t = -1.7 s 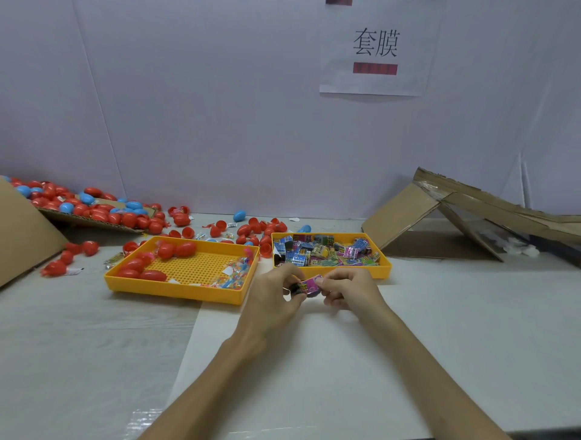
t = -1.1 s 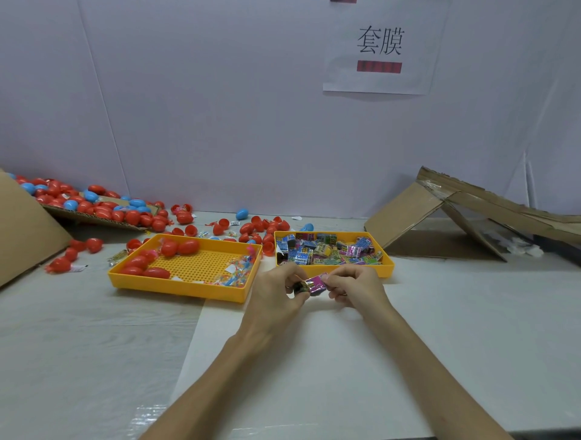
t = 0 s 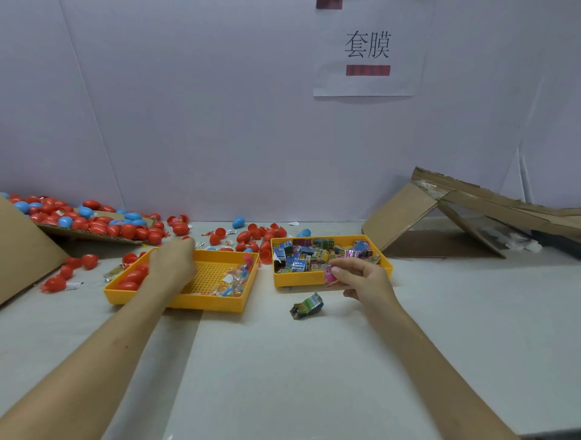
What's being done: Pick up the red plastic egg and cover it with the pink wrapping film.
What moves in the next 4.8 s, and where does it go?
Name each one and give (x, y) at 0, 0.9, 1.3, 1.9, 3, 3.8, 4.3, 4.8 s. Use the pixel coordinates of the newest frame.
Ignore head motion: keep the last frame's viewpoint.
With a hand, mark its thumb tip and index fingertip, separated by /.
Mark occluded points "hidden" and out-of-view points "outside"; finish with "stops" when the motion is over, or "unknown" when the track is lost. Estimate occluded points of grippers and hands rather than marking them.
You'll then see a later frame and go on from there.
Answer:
pink wrapping film sleeve: (330, 275) (324, 280) (320, 277) (312, 275) (312, 281) (323, 276) (329, 266) (324, 271)
red plastic egg: (184, 241) (299, 294) (293, 282) (283, 280) (294, 287) (294, 271) (311, 268) (312, 275)
left hand: (188, 257)/(192, 251) (305, 267)/(318, 278) (320, 276)/(322, 276) (303, 272)/(300, 274) (303, 273)/(307, 279) (309, 261)/(301, 244) (311, 264)/(301, 247) (321, 276)/(318, 258)
right hand: (331, 268)/(329, 262) (322, 270)/(321, 266) (323, 277)/(319, 262) (320, 287)/(319, 260) (313, 278)/(312, 277) (327, 268)/(325, 268) (332, 261)/(332, 261) (327, 273)/(327, 265)

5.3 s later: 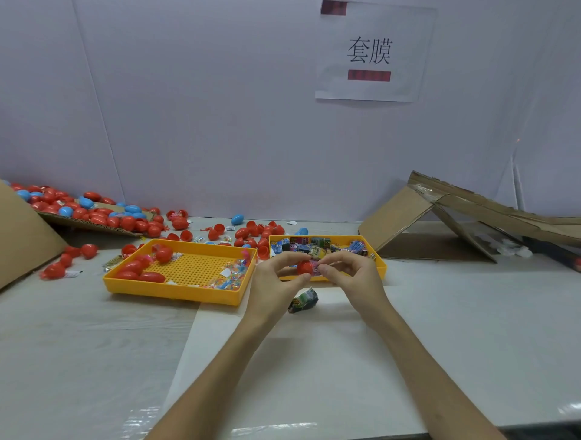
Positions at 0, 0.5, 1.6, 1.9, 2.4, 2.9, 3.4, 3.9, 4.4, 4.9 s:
pink wrapping film sleeve: (314, 268) (313, 268) (308, 257) (299, 253) stops
left hand: (314, 270)/(312, 254) (310, 271)/(312, 254) (306, 262)/(302, 254) (300, 262)/(300, 256) (299, 256)/(309, 257) (299, 258)/(312, 259) (302, 258)/(316, 261) (296, 251)/(318, 255) (299, 251)/(320, 255) (297, 254)/(324, 258)
right hand: (318, 264)/(317, 261) (314, 266)/(315, 263) (310, 266)/(325, 246) (301, 275)/(308, 255) (308, 269)/(310, 255) (306, 269)/(314, 250) (312, 269)/(316, 255) (307, 269)/(308, 250) (309, 268)/(312, 251) (308, 266)/(313, 245)

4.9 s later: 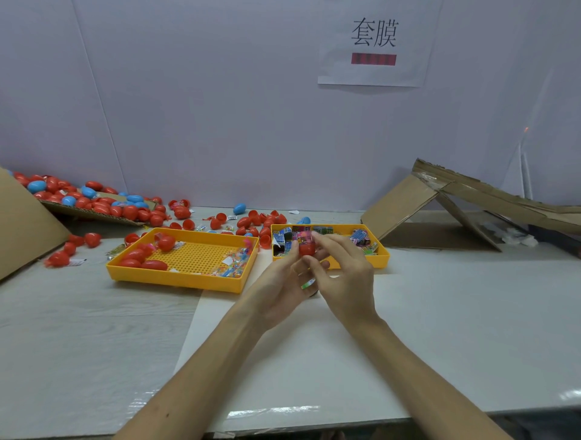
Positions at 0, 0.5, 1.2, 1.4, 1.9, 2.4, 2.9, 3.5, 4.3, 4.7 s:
left hand: (299, 242)/(326, 245) (302, 238)/(320, 242) (296, 239)/(323, 242) (295, 242)/(325, 244) (303, 241)/(329, 251) (299, 242)/(326, 247) (302, 239)/(322, 243) (297, 245)/(321, 248) (297, 240)/(315, 244) (298, 240)/(310, 237)
right hand: (310, 254)/(315, 233) (309, 258)/(313, 236) (309, 255)/(317, 232) (309, 255)/(316, 235) (313, 257)/(315, 240) (312, 256)/(313, 237) (309, 256)/(311, 236) (309, 256)/(313, 240) (306, 257)/(306, 239) (312, 253)/(312, 245)

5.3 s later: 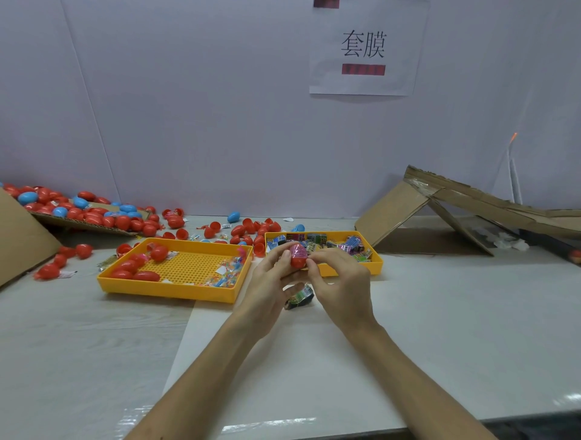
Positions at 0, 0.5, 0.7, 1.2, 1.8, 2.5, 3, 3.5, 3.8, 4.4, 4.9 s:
pink wrapping film sleeve: (299, 252) (306, 254) (306, 255) (299, 252) (305, 257) (308, 258) (309, 257) (310, 258) (308, 260) (390, 176) hidden
red plastic egg: (299, 257) (306, 258) (306, 259) (299, 255) (303, 259) (306, 261) (307, 261) (309, 260) (307, 261) (390, 176) hidden
left hand: (292, 250)/(302, 244) (311, 266)/(306, 243) (312, 267)/(306, 244) (303, 262)/(299, 243) (304, 262)/(315, 253) (310, 266)/(314, 250) (309, 264)/(316, 250) (306, 257)/(312, 243) (299, 253)/(305, 248) (305, 305)/(307, 282) (302, 304)/(305, 275)
right hand: (311, 260)/(310, 255) (317, 261)/(319, 262) (318, 262)/(319, 263) (311, 261)/(310, 263) (315, 257)/(313, 258) (318, 258)/(312, 263) (318, 258)/(311, 261) (316, 254)/(314, 248) (316, 254)/(314, 252) (394, 180)/(384, 180) (306, 276)/(321, 286)

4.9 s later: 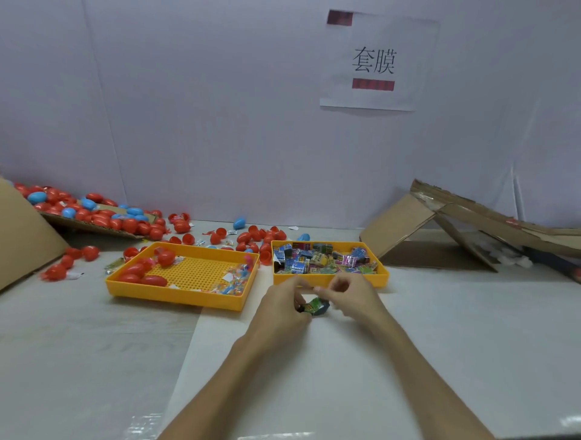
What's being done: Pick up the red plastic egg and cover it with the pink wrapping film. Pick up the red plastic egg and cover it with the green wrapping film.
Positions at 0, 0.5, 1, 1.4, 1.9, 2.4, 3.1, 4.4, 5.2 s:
green wrapping film sleeve: (319, 306) (318, 304) (341, 286) (328, 274) (329, 281) (326, 281) (325, 286) (314, 283) (314, 284)
red plastic egg: (153, 281) (153, 281) (153, 281) (153, 281) hidden hidden (302, 313) (290, 309) (292, 309)
left hand: (309, 314)/(312, 285) (309, 313)/(309, 284) (307, 314)/(309, 286) (265, 248)/(274, 246) (177, 280)/(163, 272) (209, 260)/(202, 246) (321, 275)/(327, 291) (307, 277)/(307, 288) (309, 291)/(307, 297)
right hand: (313, 286)/(328, 296) (317, 291)/(321, 299) (346, 275)/(348, 281) (333, 274)/(336, 271) (333, 277)/(334, 273) (327, 281)/(332, 272) (318, 277)/(319, 274) (315, 283)/(312, 267) (317, 281)/(315, 261)

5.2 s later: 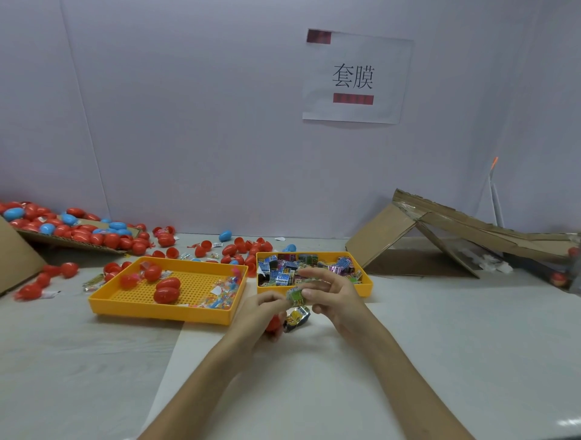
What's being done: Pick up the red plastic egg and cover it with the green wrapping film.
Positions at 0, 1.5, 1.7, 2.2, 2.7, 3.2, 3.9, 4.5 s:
green wrapping film sleeve: (296, 297) (298, 284) (299, 283) (294, 286) stops
red plastic egg: (273, 323) (278, 289) (279, 284) (280, 285) (284, 291) stops
left hand: (291, 304)/(289, 310) (284, 285)/(279, 271) (285, 288)/(277, 269) (283, 282)/(281, 277) (292, 292)/(288, 277) (291, 292)/(288, 278) (294, 291)/(289, 275) (287, 284)/(291, 274)
right hand: (299, 294)/(297, 273) (311, 281)/(306, 257) (313, 278)/(307, 256) (307, 282)/(301, 262) (297, 292)/(297, 283) (296, 289)/(297, 286) stops

